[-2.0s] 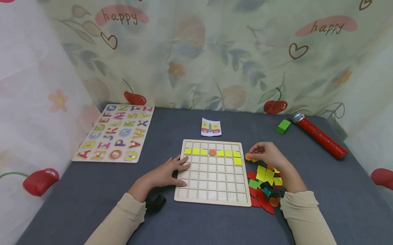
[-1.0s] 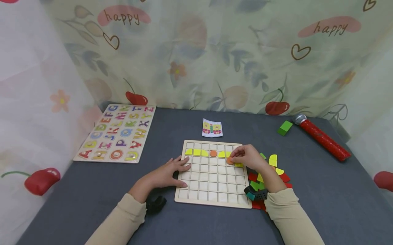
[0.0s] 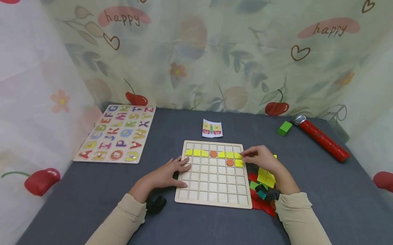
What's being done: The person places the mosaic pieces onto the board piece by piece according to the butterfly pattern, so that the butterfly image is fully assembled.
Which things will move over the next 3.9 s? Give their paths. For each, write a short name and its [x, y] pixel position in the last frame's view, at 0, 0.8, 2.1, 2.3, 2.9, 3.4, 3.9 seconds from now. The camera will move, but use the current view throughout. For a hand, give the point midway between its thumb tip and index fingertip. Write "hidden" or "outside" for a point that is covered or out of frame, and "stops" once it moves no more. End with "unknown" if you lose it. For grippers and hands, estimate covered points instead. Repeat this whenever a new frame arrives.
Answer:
yellow square mosaic piece: hidden [255, 160] [231, 157] [225, 159] [222, 161] stops
right hand: [240, 155] [253, 157] [230, 154] [225, 155] [224, 157] [242, 151] [258, 153]

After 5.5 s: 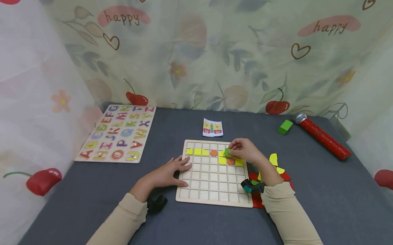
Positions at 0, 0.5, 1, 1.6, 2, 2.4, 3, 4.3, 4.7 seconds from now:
green square mosaic piece: [228, 153] [216, 157] [214, 160] stops
yellow square mosaic piece: [264, 171] [264, 171] [264, 171] [264, 171] [264, 171] [264, 171] [264, 171] [256, 165] [240, 162]
right hand: [227, 150] [216, 153] [214, 156] [220, 154] [235, 154] [251, 152] [264, 159] [252, 161] [239, 158]

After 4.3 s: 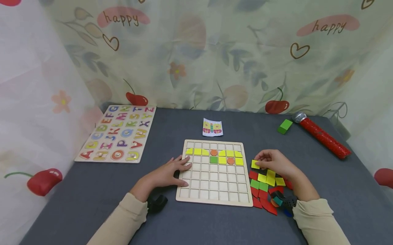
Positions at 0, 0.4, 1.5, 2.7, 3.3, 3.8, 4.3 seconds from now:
yellow square mosaic piece: [255, 164] [240, 161] [205, 158] stops
right hand: [252, 161] [239, 158] [205, 154] [219, 154] [249, 151] [268, 160] [269, 165]

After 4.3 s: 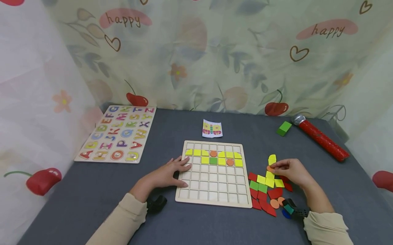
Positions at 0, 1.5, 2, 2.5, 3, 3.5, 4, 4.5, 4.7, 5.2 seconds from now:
orange round mosaic piece: [271, 168] [244, 162] [216, 157] [198, 157] stops
right hand: [268, 167] [242, 158] [217, 154] [199, 154] [197, 157] [209, 154] [234, 152] [255, 154] [262, 155] [271, 158]

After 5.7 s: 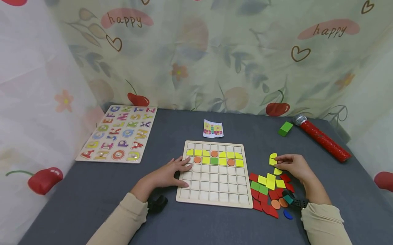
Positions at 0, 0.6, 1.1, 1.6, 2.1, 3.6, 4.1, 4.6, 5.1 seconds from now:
yellow square mosaic piece: [273, 162] [273, 163] [253, 153] [222, 147] [197, 152] [189, 159] stops
right hand: [271, 160] [270, 160] [252, 150] [221, 145] [198, 149] [190, 156] [202, 158] [236, 152] [271, 160]

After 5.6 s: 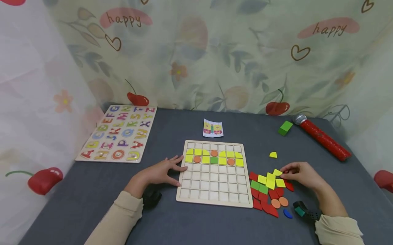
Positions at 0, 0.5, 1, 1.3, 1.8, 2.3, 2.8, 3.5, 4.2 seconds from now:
yellow quarter-circle mosaic piece: [278, 172] [275, 171] [271, 168] [270, 167] [252, 162] [240, 170] stops
right hand: [277, 171] [272, 170] [264, 166] [265, 166] [247, 160] [239, 166] [243, 166] [258, 174] [258, 172]

